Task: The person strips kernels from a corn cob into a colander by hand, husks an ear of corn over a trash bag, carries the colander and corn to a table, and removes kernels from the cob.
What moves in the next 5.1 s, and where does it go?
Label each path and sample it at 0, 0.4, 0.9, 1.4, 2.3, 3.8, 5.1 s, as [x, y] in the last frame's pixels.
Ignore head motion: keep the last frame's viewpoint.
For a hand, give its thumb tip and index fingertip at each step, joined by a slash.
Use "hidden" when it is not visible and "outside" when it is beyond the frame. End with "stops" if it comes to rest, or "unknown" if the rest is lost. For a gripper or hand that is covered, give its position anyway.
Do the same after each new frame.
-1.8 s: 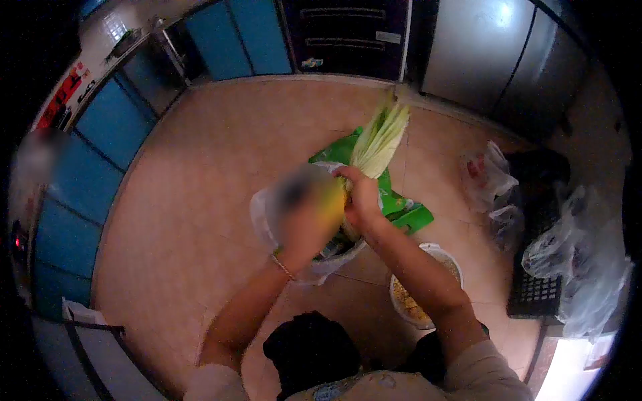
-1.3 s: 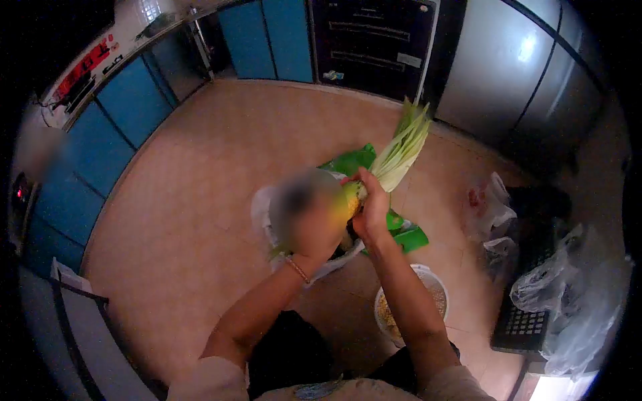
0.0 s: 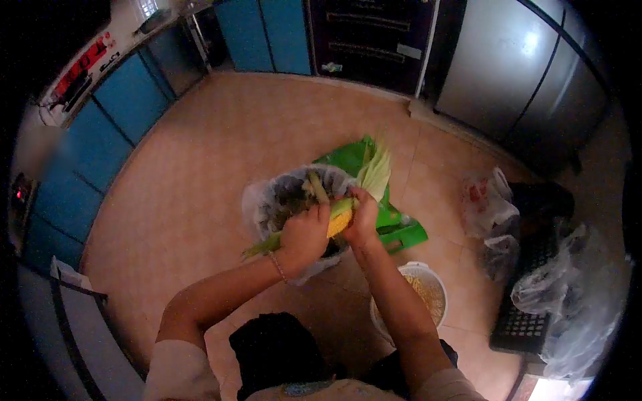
yellow ear of corn: [329, 222] [331, 226] [337, 219] [332, 225] [305, 201] [325, 194] [322, 203]
bunch of green corn husks: [373, 178] [372, 190] [372, 187] [347, 176] [376, 167] [358, 158] [349, 166]
left hand: [323, 236]/[322, 208] [323, 232]/[326, 211] [331, 233]/[336, 206] [324, 236]/[339, 204] [304, 192]/[310, 191] [335, 219]/[320, 178] [345, 224]/[315, 201]
right hand: [354, 190]/[348, 193] [368, 194]/[355, 195] [365, 194]/[358, 196] [359, 189]/[350, 193] [355, 176]/[346, 175] [337, 161]/[339, 158] [338, 172]/[338, 170]

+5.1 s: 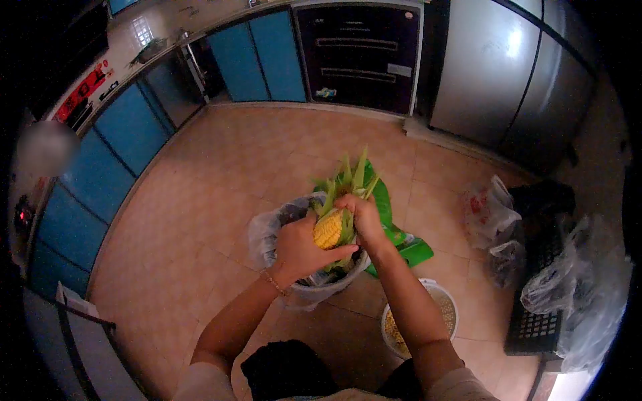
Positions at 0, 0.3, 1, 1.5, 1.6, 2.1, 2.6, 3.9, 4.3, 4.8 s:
yellow ear of corn: [327, 231] [337, 229] [332, 215] [331, 218] [331, 214] [306, 215] [297, 224] [305, 237] [334, 241] [402, 328]
bunch of green corn husks: [350, 192] [350, 194] [355, 207] [356, 206] [355, 206] [339, 220] [347, 212] [425, 256] [424, 249] [421, 254]
left hand: [350, 250]/[321, 229] [350, 244]/[330, 221] [343, 224]/[331, 190] [346, 220]/[332, 205] [346, 216]/[332, 204] [300, 203]/[291, 200] [286, 207]/[280, 209] [323, 240]/[313, 223] [370, 233]/[353, 219] [421, 317]/[410, 314]
right hand: [340, 199]/[340, 196] [345, 200]/[340, 204] [357, 194]/[351, 197] [352, 197]/[351, 199] [351, 196]/[350, 197] [348, 198]/[344, 200] [364, 191]/[357, 192] [451, 244]/[441, 239] [449, 236]/[441, 229] [444, 243]/[436, 239]

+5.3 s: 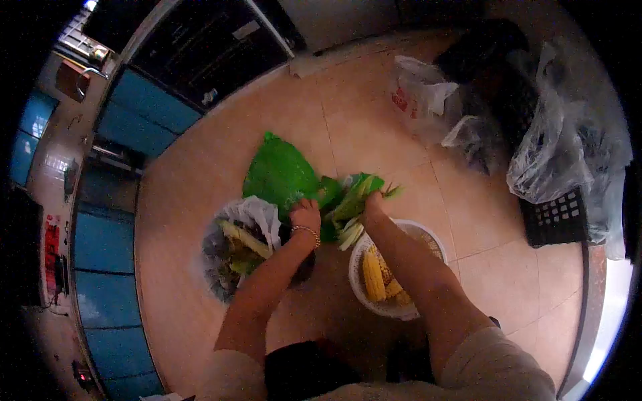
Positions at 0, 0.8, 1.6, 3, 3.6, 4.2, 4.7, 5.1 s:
yellow ear of corn: [373, 275] [373, 275] [373, 275] [206, 240] [219, 245] [227, 231] [221, 236] [225, 223]
bunch of green corn husks: [355, 207] [332, 193] hidden hidden hidden hidden hidden hidden
green plastic bag: [290, 182] [310, 173] [315, 182] [305, 181] stops
left hand: [307, 213]/[305, 201] [307, 184]/[305, 179] [321, 193]/[310, 190] [196, 256]/[211, 235] [192, 252]/[203, 255] [210, 262]/[202, 254] [217, 264]/[220, 272] [208, 259]/[204, 254]
right hand: [369, 191]/[366, 196] [306, 191]/[301, 193] [347, 224]/[344, 218] [207, 254]/[212, 236] [212, 247]/[214, 244] [225, 231]/[220, 237] [219, 246]/[222, 242] [223, 225]/[214, 226]

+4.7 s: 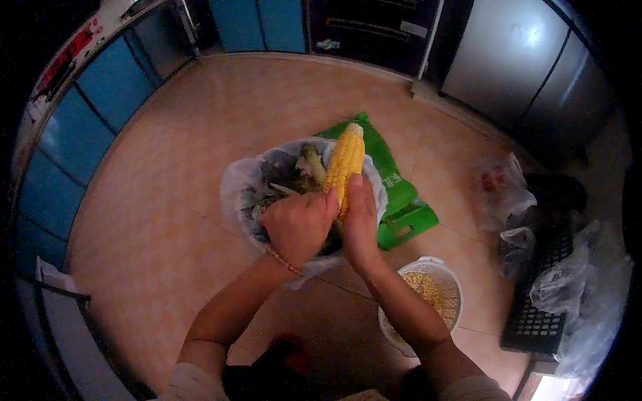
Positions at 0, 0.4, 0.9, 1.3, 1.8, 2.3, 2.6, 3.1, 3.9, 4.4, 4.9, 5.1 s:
yellow ear of corn: [344, 168] [369, 161] [340, 184] [346, 190] [317, 187] [340, 185] [363, 210] [401, 291] [412, 347] [426, 357] [488, 351] [567, 328]
white plastic colander with corn: [421, 304] [421, 304] [421, 304] [421, 304] [421, 304] [421, 304] [421, 304] [411, 306] [404, 310] [403, 319] [433, 322] [468, 354]
left hand: [335, 194]/[319, 205] [302, 179]/[292, 169] [344, 172]/[341, 164] [290, 151]/[304, 158] [282, 143]/[298, 154] [313, 154]/[321, 157] [348, 185]/[345, 175] [419, 257]/[415, 267] [420, 342]/[410, 341] [431, 360]/[417, 359] [501, 362]/[473, 350] [592, 339]/[536, 335]
right hand: [361, 178]/[346, 176] [398, 163]/[368, 154] [360, 172]/[336, 173] [370, 177]/[330, 177] [338, 185]/[316, 198] [368, 191]/[333, 208] [384, 216]/[351, 239] [450, 343]/[453, 332] [458, 317]/[461, 315] [460, 339]/[455, 337] [487, 337]/[480, 338] [532, 373]/[519, 384]

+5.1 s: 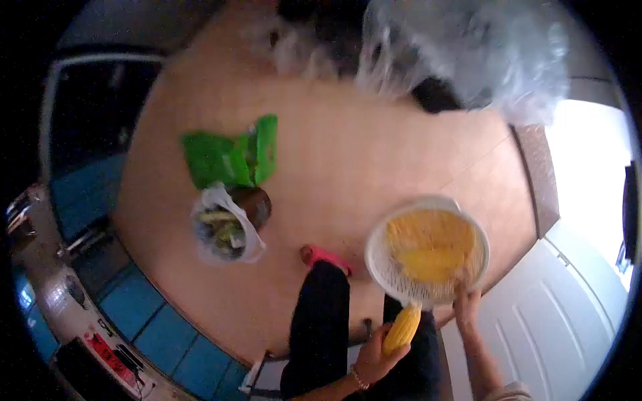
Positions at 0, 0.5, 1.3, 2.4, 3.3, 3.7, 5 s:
yellow ear of corn: [402, 330] [312, 389] hidden hidden hidden hidden hidden
white plastic colander with corn: [427, 252] [425, 342] hidden hidden hidden hidden hidden
left hand: [407, 344]/[395, 324] outside/[319, 384] unknown
right hand: [458, 277]/[457, 279] [431, 391]/[435, 376] unknown

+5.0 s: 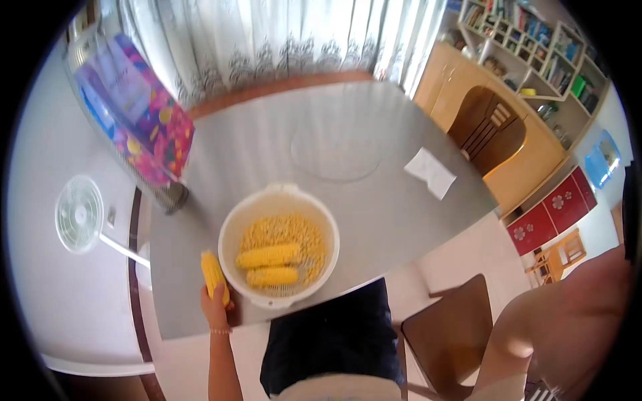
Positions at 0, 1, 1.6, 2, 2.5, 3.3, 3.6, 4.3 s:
yellow ear of corn: [215, 278] hidden [214, 277] [215, 276] [215, 279] [216, 277] [218, 277] [276, 258]

